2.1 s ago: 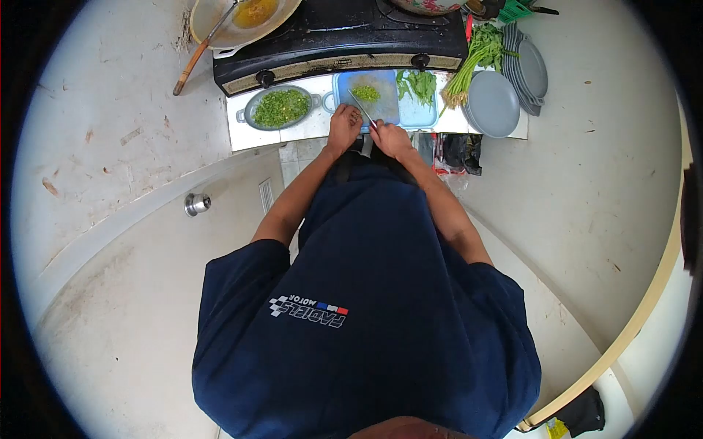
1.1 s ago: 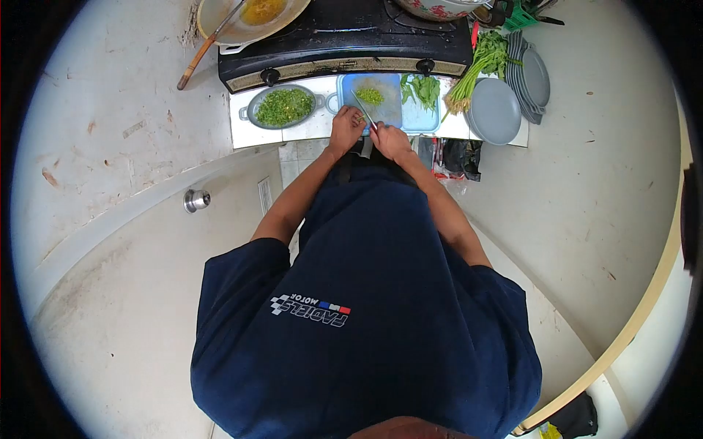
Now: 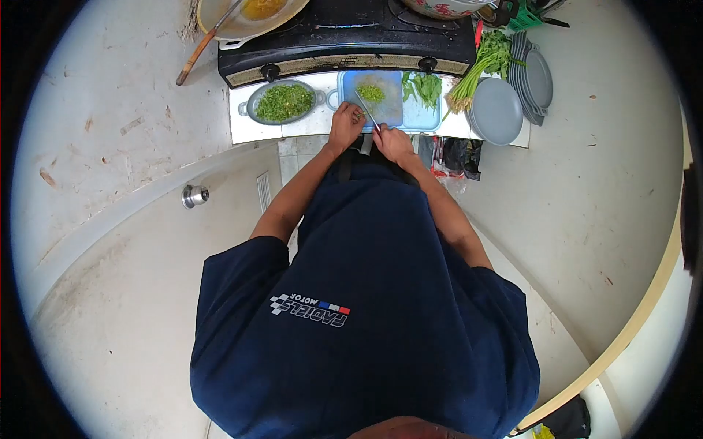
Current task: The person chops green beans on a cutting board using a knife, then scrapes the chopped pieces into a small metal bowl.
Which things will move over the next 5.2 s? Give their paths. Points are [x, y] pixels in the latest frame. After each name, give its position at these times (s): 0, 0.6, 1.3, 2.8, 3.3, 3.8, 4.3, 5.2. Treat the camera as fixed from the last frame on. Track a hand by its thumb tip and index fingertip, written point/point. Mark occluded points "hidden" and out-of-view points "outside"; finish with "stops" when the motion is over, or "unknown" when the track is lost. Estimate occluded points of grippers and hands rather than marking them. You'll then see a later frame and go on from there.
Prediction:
red-handled kitchen knife: [369, 114] [364, 113] [368, 117] [374, 116] [382, 108] [380, 112] [373, 120] [372, 121]
right hand: [374, 132]/[384, 132] [369, 129]/[379, 129] [372, 134]/[382, 134] [383, 133]/[391, 128] [397, 123]/[402, 117] [390, 125]/[397, 121] [386, 135]/[394, 132] [383, 138]/[392, 136]

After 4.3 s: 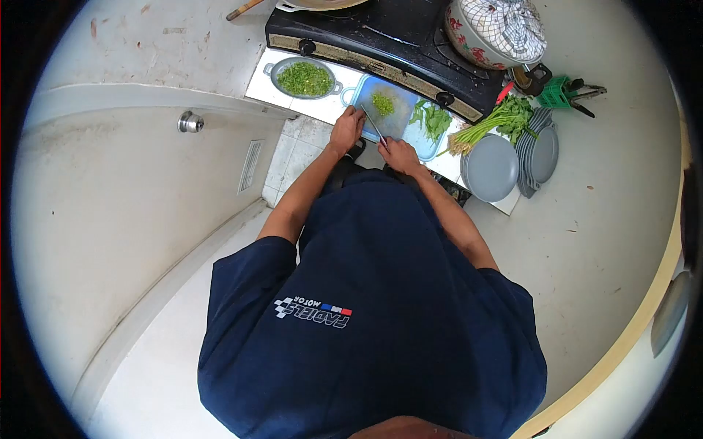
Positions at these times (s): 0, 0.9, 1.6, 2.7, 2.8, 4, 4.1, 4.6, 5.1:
right hand: [379, 145]/[388, 147] [375, 147]/[385, 149] [371, 141]/[381, 144] [372, 140]/[380, 143] [369, 135]/[378, 140] [375, 146]/[384, 146] stops

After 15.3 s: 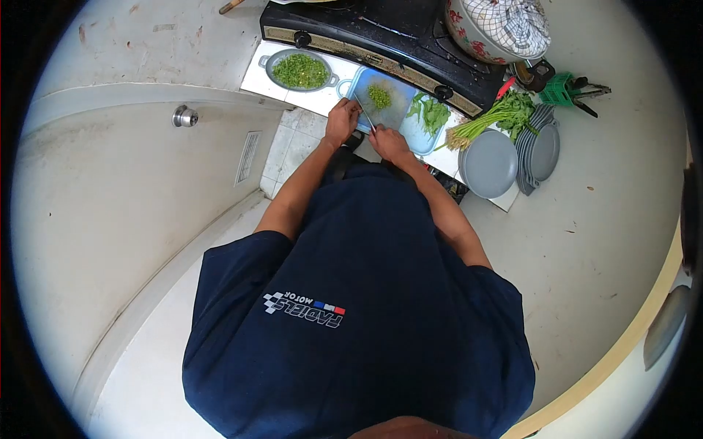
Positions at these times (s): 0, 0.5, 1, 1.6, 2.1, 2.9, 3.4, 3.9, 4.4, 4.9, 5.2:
right hand: [370, 133]/[380, 134] [369, 133]/[379, 136] [369, 137]/[380, 139] [366, 137]/[378, 140] [363, 136]/[374, 139] [360, 130]/[371, 134] [356, 124]/[368, 128] [358, 129]/[369, 134] [358, 127]/[369, 133] [356, 128]/[367, 133] [356, 123]/[366, 127]

